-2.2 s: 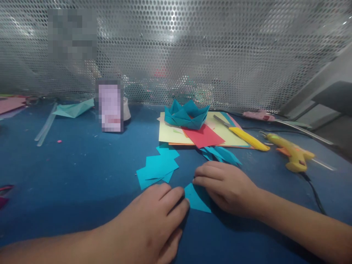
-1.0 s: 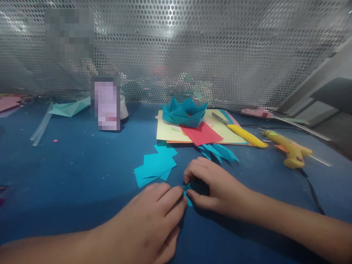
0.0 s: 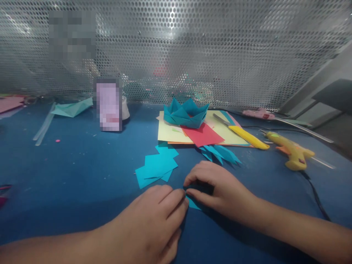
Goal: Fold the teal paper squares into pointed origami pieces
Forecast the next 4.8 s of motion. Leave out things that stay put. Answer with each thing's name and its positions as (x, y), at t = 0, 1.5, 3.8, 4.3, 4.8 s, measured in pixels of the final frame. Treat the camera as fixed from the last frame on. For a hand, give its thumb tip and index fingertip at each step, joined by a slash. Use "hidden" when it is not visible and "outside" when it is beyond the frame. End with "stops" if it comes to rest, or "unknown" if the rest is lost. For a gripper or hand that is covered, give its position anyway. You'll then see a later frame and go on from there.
small folded teal paper: (191, 202) (189, 202) (191, 199) (196, 199) (199, 198)
left hand: (176, 225)/(187, 209) (177, 221)/(187, 206) (176, 225)/(184, 218) (178, 227)/(189, 217) (180, 230)/(190, 220)

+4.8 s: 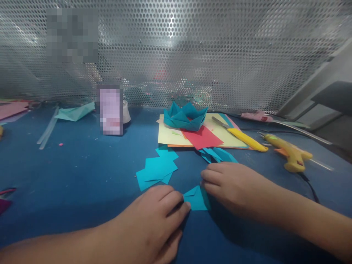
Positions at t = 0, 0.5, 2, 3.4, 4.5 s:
small folded teal paper: (197, 199) (189, 198) (184, 191) (184, 193) (191, 193)
left hand: (179, 228)/(189, 219) (170, 216)/(188, 211) (168, 213)/(185, 215) (169, 226)/(189, 219) (168, 226)/(189, 218)
right hand: (210, 188)/(212, 198) (198, 204)/(192, 201) (188, 196)/(192, 199) (189, 197)/(191, 200) (216, 193)/(195, 187)

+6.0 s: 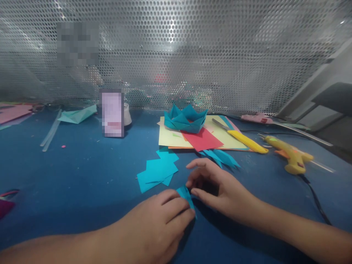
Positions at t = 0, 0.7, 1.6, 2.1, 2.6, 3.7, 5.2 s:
small folded teal paper: (186, 197) (191, 203) (186, 200) (183, 199) (183, 199) (184, 198) (188, 199)
left hand: (184, 227)/(199, 219) (183, 237)/(193, 217) (182, 233)/(195, 204) (180, 231)/(193, 205) (181, 232)/(192, 205) (181, 234)/(194, 206) (182, 233)/(197, 207)
right hand: (196, 191)/(188, 170) (192, 189)/(182, 177) (189, 191)/(185, 194) (189, 193)/(184, 196) (190, 194)/(185, 196) (195, 198)/(187, 197) (202, 197)/(190, 198)

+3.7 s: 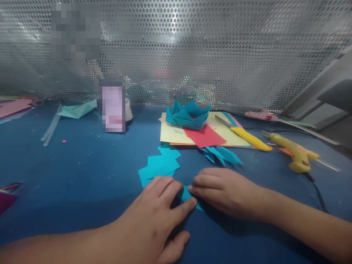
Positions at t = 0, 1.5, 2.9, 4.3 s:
small folded teal paper: (188, 195) (192, 197) (194, 192) (191, 188)
left hand: (185, 232)/(198, 203) (186, 231)/(201, 205) (169, 205)/(194, 195) (168, 206)/(193, 200)
right hand: (200, 195)/(191, 194) (207, 194)/(194, 196) (204, 182)/(197, 189) (197, 194)/(197, 196)

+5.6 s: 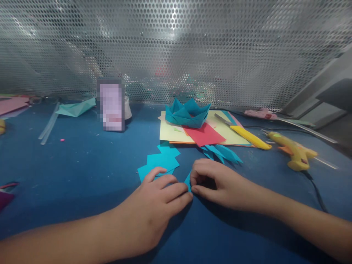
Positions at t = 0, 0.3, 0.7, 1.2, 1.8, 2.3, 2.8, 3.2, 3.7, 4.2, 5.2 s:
right hand: (197, 187)/(197, 190) (198, 187)/(197, 188) (198, 187)/(195, 186) (200, 182)/(199, 182) (201, 186)/(198, 182) (202, 185)/(195, 180) (200, 186)/(196, 181) (202, 188)/(197, 191) (201, 189)/(194, 193) (193, 181)/(192, 187) (191, 183)/(192, 187)

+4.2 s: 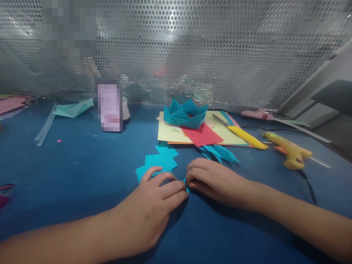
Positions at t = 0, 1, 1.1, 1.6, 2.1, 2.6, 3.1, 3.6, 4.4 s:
small folded teal paper: (186, 185) (185, 183) (185, 183) (186, 184) (186, 181) (186, 182) (192, 187) (192, 191) (187, 189)
left hand: (166, 207)/(191, 201) (166, 206)/(192, 200) (167, 207)/(193, 199) (168, 206)/(193, 201) (167, 207)/(191, 201) (167, 210)/(193, 201) (171, 216)/(195, 197) (171, 215)/(193, 196) (173, 212)/(191, 195)
right hand: (190, 181)/(189, 187) (188, 183)/(189, 186) (188, 182)/(189, 187) (188, 182)/(189, 186) (191, 180)/(193, 181) (193, 181)/(179, 179) (197, 187)/(186, 183) (195, 183)/(193, 187) (193, 183)/(191, 189)

